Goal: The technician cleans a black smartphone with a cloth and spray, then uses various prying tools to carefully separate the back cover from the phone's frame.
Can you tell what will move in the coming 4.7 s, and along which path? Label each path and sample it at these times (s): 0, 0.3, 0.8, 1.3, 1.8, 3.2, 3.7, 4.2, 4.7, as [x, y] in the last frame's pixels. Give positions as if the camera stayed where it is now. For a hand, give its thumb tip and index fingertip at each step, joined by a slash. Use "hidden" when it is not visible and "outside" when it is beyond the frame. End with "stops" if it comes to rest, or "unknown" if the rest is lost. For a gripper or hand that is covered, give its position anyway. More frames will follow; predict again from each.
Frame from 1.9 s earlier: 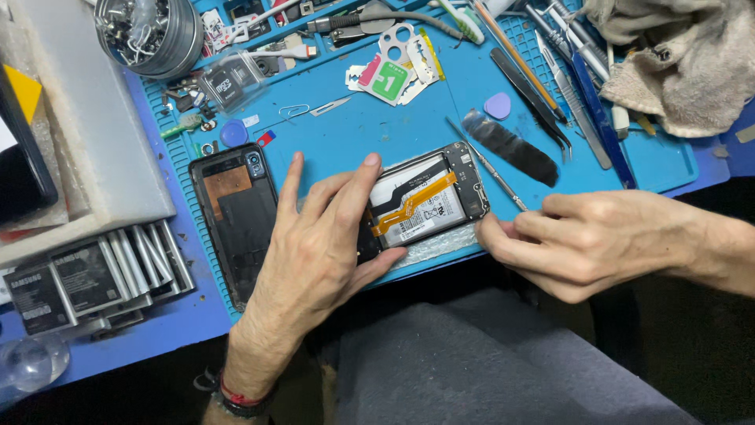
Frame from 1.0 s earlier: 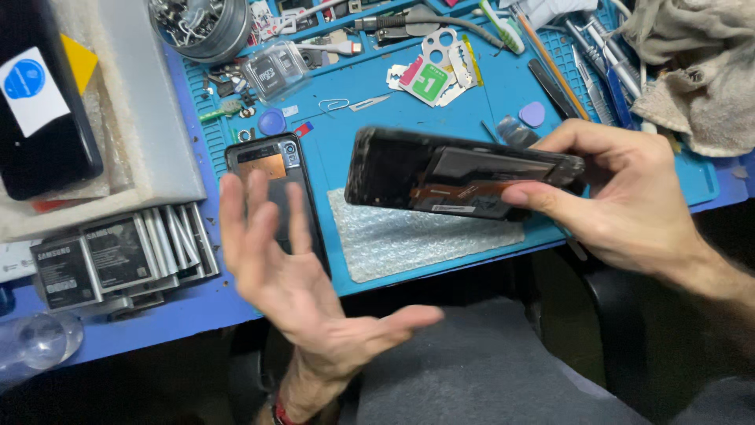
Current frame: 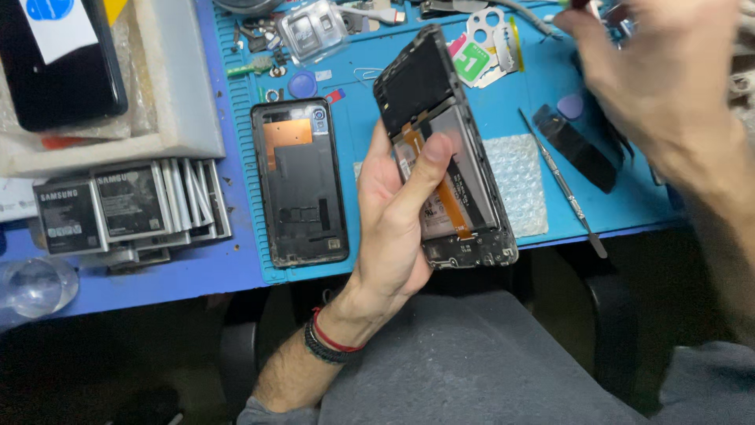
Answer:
opened black smartphone with exposed battery: [446, 153] [437, 149] [448, 156] [463, 171] [452, 166] [437, 173] [443, 182] [443, 188] [438, 199]
green and white toothbrush: [589, 90] [619, 152] [521, 244] [527, 148] [497, 256] [513, 65] [517, 66] [538, 121] [516, 73]
left hand: [439, 139]/[433, 93] [433, 123]/[437, 79] [452, 134]/[449, 89] [463, 150]/[463, 97] [460, 146]/[451, 91] [450, 155]/[432, 89] [457, 164]/[441, 95] [453, 169]/[441, 101] [451, 184]/[439, 111]

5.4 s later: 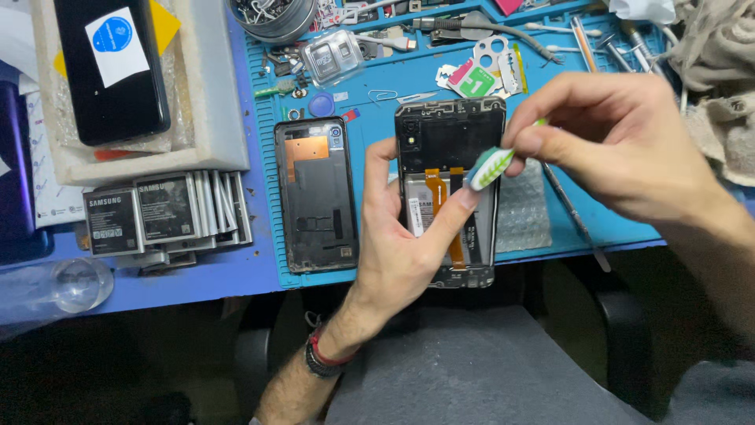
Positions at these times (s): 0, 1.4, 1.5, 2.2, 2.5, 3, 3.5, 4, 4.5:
opened black smartphone with exposed battery: [449, 192] [460, 177] [456, 174] [463, 173] [460, 175] [463, 178] [461, 180] [452, 171] [442, 164]
green and white toothbrush: [507, 156] [612, 12] outside [459, 226] [464, 222] [438, 259] [586, 46] [441, 233] [435, 219]
left hand: [470, 190]/[425, 151] [476, 176]/[467, 128] [467, 174]/[463, 124] [466, 198]/[465, 127] [479, 208]/[466, 131] [476, 265]/[474, 134] [470, 179]/[468, 135] [474, 199]/[452, 131] [468, 192]/[442, 125]
right hand: [524, 130]/[520, 126] outside outside [488, 140]/[483, 158] [484, 160]/[483, 172] [446, 227]/[447, 233] [611, 3]/[594, 21] [465, 156]/[466, 170] [469, 147]/[468, 160]

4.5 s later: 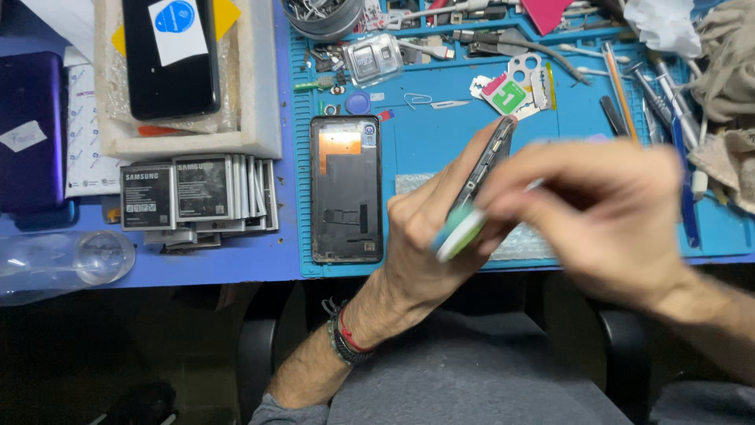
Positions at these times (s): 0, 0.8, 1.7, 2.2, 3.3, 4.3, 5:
opened black smartphone with exposed battery: [484, 170] [482, 176] [521, 166] [475, 210] [457, 210] [468, 200] [468, 208]
green and white toothbrush: [474, 221] [563, 145] [677, 85] [595, 143] [526, 140] [455, 236] [580, 97]
left hand: [504, 199]/[490, 133] [503, 186]/[496, 135] [512, 210]/[493, 166] [456, 239]/[455, 213] [441, 232]/[444, 208] [434, 243]/[447, 210] [446, 236]/[449, 212]
right hand: [514, 155]/[512, 167] [576, 106]/[570, 116] [713, 71]/[686, 68] [609, 134]/[601, 131] [519, 139]/[514, 145] [479, 198]/[471, 198] [581, 98]/[574, 102]

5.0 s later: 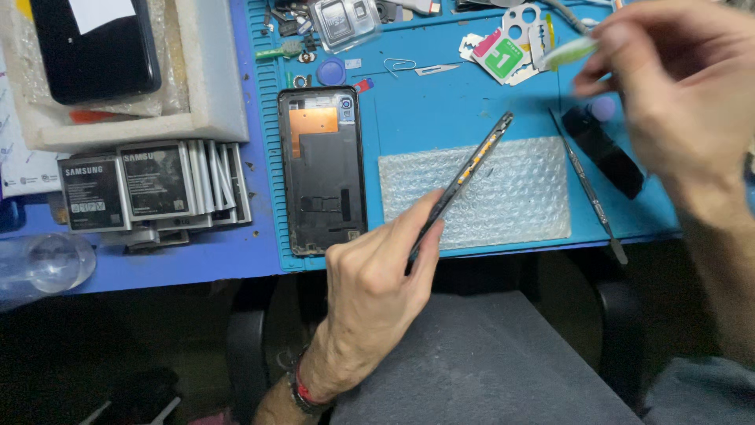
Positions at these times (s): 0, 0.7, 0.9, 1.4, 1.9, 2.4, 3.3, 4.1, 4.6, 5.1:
opened black smartphone with exposed battery: [457, 188] [452, 187] [449, 188] [451, 179] [438, 180] [433, 187] [439, 184] [458, 179] [481, 147] [488, 148]
green and white toothbrush: [585, 46] [498, 148] [509, 127] [426, 235] [590, 80] [438, 205] [396, 271] [575, 134] [536, 130] [530, 116]
left hand: [433, 220]/[435, 194] [425, 222]/[432, 191] [431, 216]/[434, 191] [431, 224]/[426, 192] [419, 221]/[411, 187] [415, 240]/[413, 202] [407, 248]/[413, 199] [438, 220]/[424, 190] [454, 210]/[447, 166] [454, 210]/[455, 167]
right hand: [587, 48]/[578, 53] [514, 122]/[509, 124] [496, 128]/[492, 129] [445, 200]/[441, 204] [605, 62]/[596, 59] [448, 181]/[449, 187] [423, 218]/[415, 221] [593, 115]/[594, 107] [546, 115]/[548, 112] [515, 119]/[509, 120]

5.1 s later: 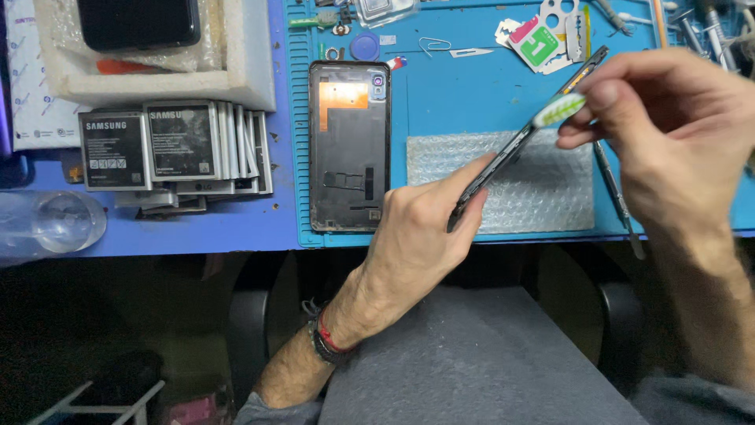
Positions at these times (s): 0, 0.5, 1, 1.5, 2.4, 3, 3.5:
opened black smartphone with exposed battery: [524, 136] [526, 137] [521, 139] [519, 139] [524, 150] [573, 155] [568, 151]
green and white toothbrush: [574, 104] [544, 141] [558, 120] [556, 122] [696, 92] [697, 111] [634, 114]
left hand: [481, 197]/[490, 152] [477, 203]/[491, 158] [474, 202]/[489, 155] [475, 199]/[487, 154] [508, 163]/[521, 133] [582, 137]/[599, 100] [577, 161]/[590, 95]
right hand: [558, 107]/[552, 107] [550, 131]/[548, 133] [540, 126]/[532, 128] [542, 124]/[535, 125] [741, 76]/[710, 78] [744, 89]/[706, 88] [649, 102]/[638, 102]

